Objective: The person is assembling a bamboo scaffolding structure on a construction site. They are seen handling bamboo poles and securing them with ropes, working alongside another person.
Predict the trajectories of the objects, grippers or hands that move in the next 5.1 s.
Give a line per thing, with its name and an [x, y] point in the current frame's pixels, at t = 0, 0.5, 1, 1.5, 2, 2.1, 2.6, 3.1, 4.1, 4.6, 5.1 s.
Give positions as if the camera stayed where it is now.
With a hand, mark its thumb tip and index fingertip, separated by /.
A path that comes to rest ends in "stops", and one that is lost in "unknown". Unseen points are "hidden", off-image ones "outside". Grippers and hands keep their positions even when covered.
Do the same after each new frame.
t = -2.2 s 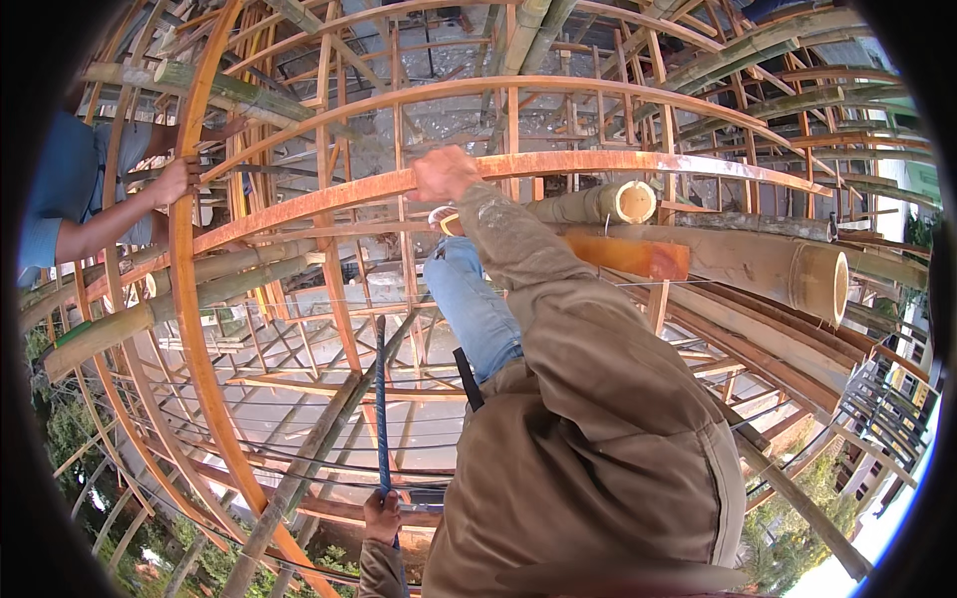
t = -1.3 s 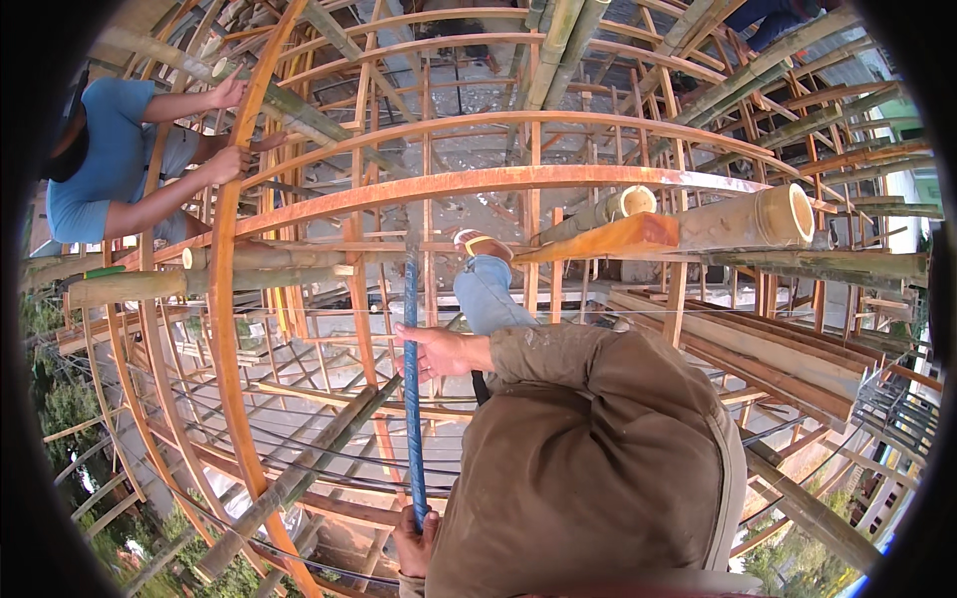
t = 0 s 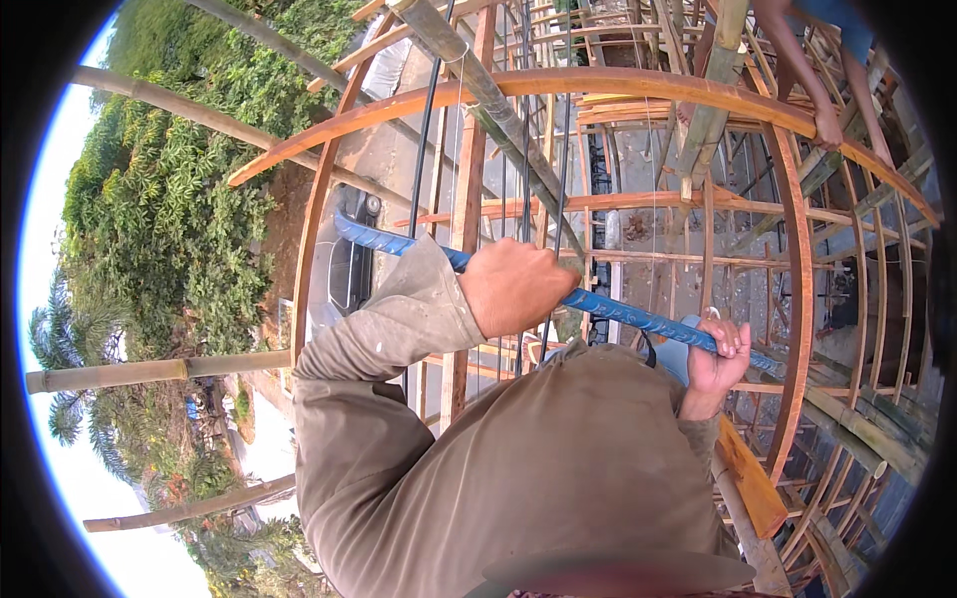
blue metal crowbar: [576, 298] [730, 327] [805, 428] [811, 498] [815, 505] [813, 510] [812, 562] [829, 459] [588, 284] [608, 288] [603, 306]
left hand: [548, 294]/[552, 283] [705, 321]/[715, 305] [699, 286]/[695, 253] [498, 211]/[476, 204] [498, 245]/[467, 234] [495, 233]/[465, 226] [727, 240]/[735, 207] [768, 420]/[756, 413] [608, 287]/[600, 299] [612, 301]/[599, 306] [610, 315]/[604, 316]
right hand: [749, 321]/[742, 347] [896, 439]/[873, 452] [875, 507]/[849, 514] [856, 540]/[825, 551] [856, 527]/[828, 535] [852, 545]/[827, 547] unknown

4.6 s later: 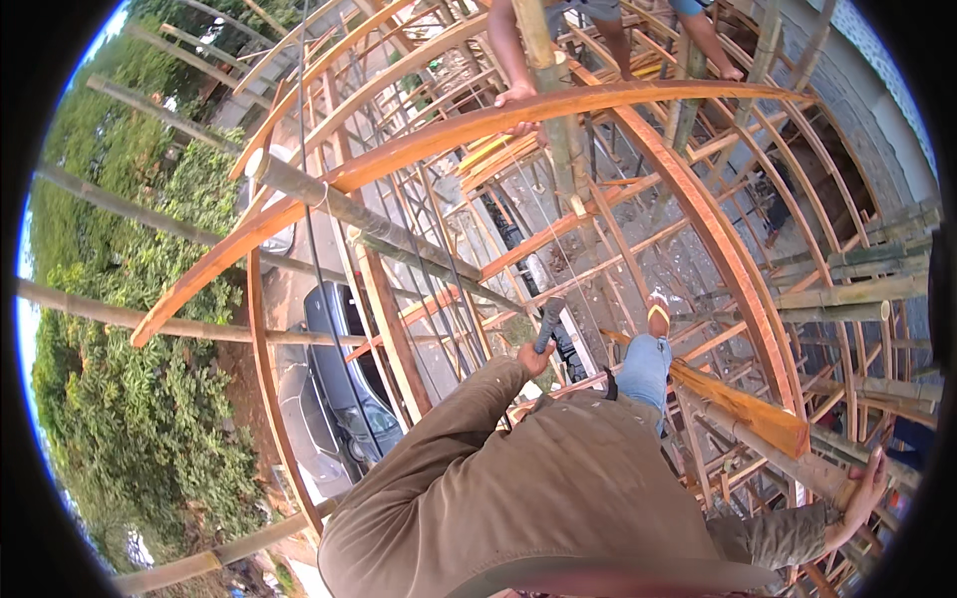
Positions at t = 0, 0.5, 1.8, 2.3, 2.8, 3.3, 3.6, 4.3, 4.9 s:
blue metal crowbar: [544, 336] [550, 353] [590, 281] [642, 308] [635, 330] [649, 327] stops
thick black cable: [332, 329] [332, 329] [332, 329] [332, 329] [345, 373] [305, 394] [302, 385] [293, 379] [278, 384]
left hand: [553, 346]/[546, 355] [559, 357]/[555, 360] [601, 292]/[589, 311] [640, 346]/[626, 319] [350, 332]/[361, 340] [298, 339]/[315, 356] [292, 338]/[310, 352] [285, 342]/[299, 352] [270, 346]/[286, 355]
right hand: [880, 454]/[871, 453] [887, 416]/[900, 410] [867, 372]/[893, 359] [646, 271]/[649, 306] [650, 281]/[651, 311] [661, 283]/[665, 312] [665, 291]/[667, 317] [653, 298]/[659, 320] [637, 304]/[646, 328]

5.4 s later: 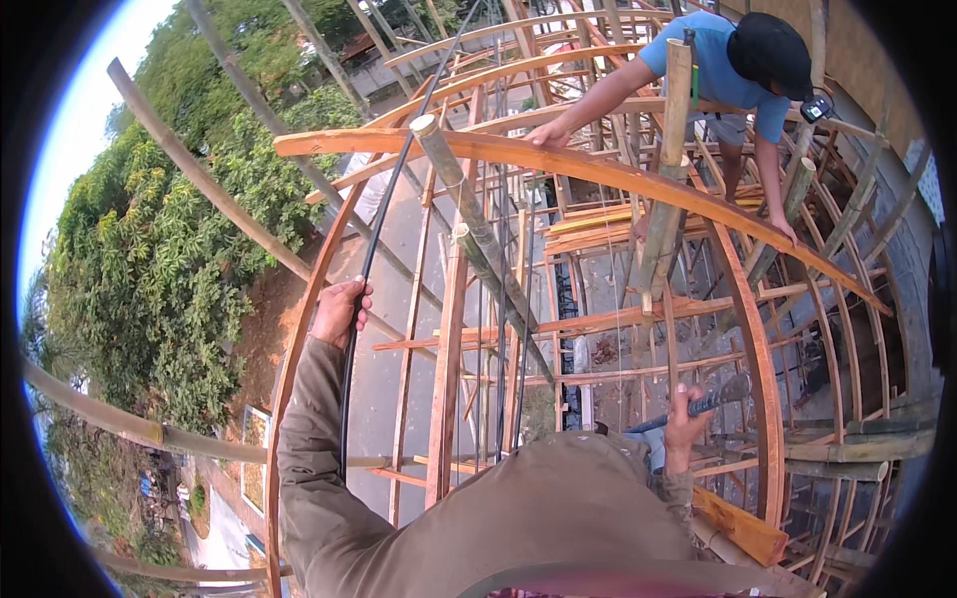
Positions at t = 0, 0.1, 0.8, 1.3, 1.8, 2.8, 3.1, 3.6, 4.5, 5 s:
blue metal crowbar: [680, 414] [678, 414] [672, 418] [674, 421] [661, 413] [668, 433] [669, 423] [647, 434] [640, 433] [633, 433]
thick black cable: [356, 311] [353, 314] [345, 305] [341, 308] [318, 292] [291, 283] [311, 287] [378, 323] [410, 330] [425, 336]
left hand: [359, 278]/[367, 293] [355, 278]/[363, 292] [345, 269]/[354, 285] [342, 270]/[350, 284] [313, 255]/[323, 267] [297, 241]/[304, 263] [315, 248]/[319, 269] [374, 289]/[382, 300] [415, 323]/[393, 300] [435, 352]/[445, 328]
right hand: [680, 386]/[679, 408] [673, 390]/[672, 410] [665, 393]/[667, 407] [665, 396]/[666, 417] [651, 399]/[651, 403] [659, 410]/[660, 429] [657, 401]/[657, 418] [638, 415]/[644, 432] [639, 415]/[641, 433] [629, 416]/[634, 433]

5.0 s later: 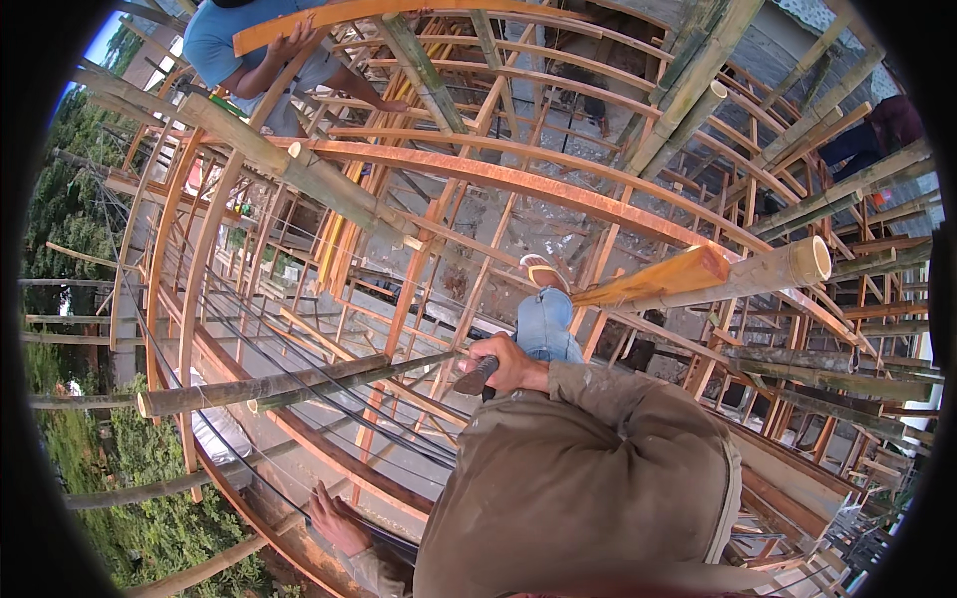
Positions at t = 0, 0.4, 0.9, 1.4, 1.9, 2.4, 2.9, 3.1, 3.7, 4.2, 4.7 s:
blue metal crowbar: [484, 369] [501, 357] [499, 349] [499, 350] [494, 356] [502, 348] [537, 305] [582, 300] [735, 285] [803, 321] [843, 284]
thick black cable: [307, 517] [261, 484] stops
left hand: [335, 502]/[316, 484] [315, 507]/[300, 495] [334, 488]/[342, 492] [325, 491]/[336, 489] [325, 489]/[337, 491] [281, 480]/[273, 480] [136, 394]/[126, 399] [126, 377]/[113, 385] [140, 376]/[143, 374] stops
right hand: [463, 368]/[486, 368] [471, 352]/[492, 357] [470, 353]/[493, 356] [471, 353]/[494, 355] [464, 356]/[490, 358] [470, 351]/[495, 354] [517, 287]/[531, 307] [579, 260]/[590, 290] [821, 227]/[790, 266] [878, 244]/[856, 229] [865, 211]/[863, 221]

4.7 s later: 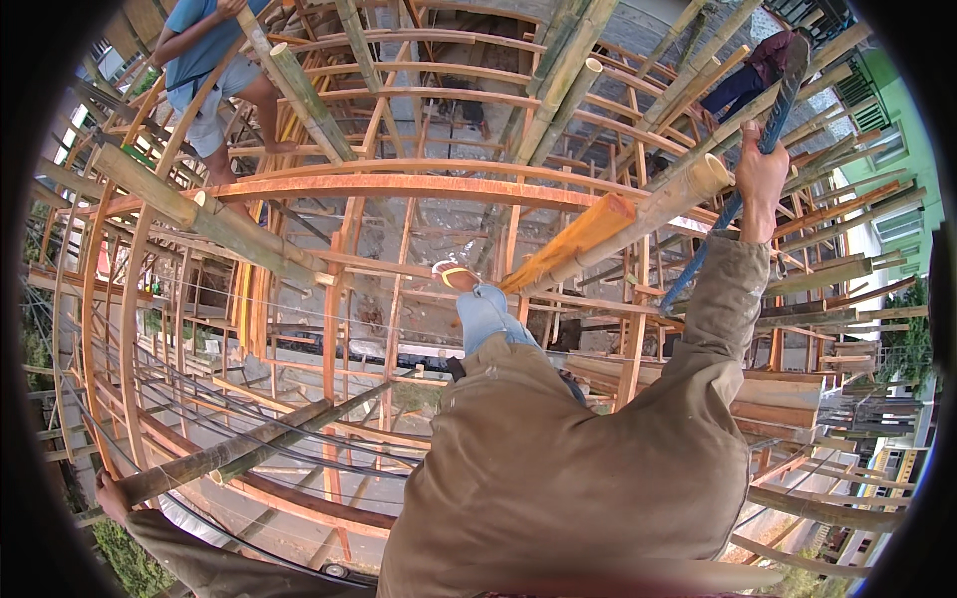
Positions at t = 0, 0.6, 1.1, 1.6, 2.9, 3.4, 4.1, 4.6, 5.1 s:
blue metal crowbar: [745, 187] [714, 106] [689, 107] [706, 142] [782, 91] hidden hidden hidden hidden
left hand: [100, 471]/[102, 468] [100, 475]/[100, 472] [100, 476]/[100, 478] [103, 480]/[104, 479] [102, 474]/[101, 468] [100, 462]/[99, 463] [94, 426]/[94, 427] [97, 422]/[97, 432] [103, 449]/[102, 452]
right hand: [748, 121]/[748, 131] [687, 84]/[694, 85] [664, 94]/[673, 89] [656, 111]/[658, 108] [755, 68]/[764, 69] unknown

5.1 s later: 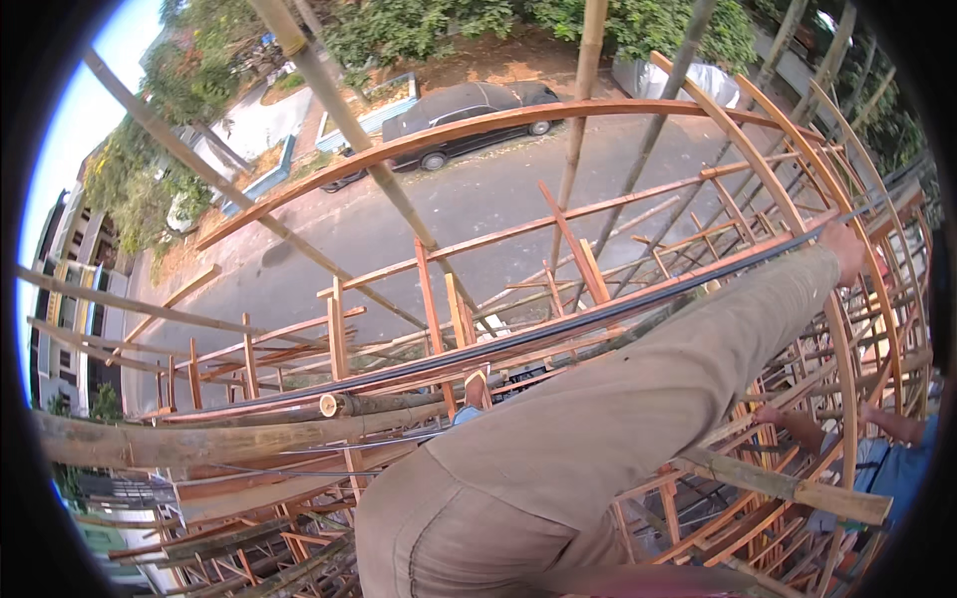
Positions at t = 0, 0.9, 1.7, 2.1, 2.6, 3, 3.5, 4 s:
left hand: [843, 272]/[842, 262] [843, 249]/[839, 237] [859, 237]/[853, 213] [718, 295]/[725, 276] [603, 334]/[601, 318] [558, 335]/[552, 302] [626, 349]/[626, 338] [735, 398]/[739, 388]

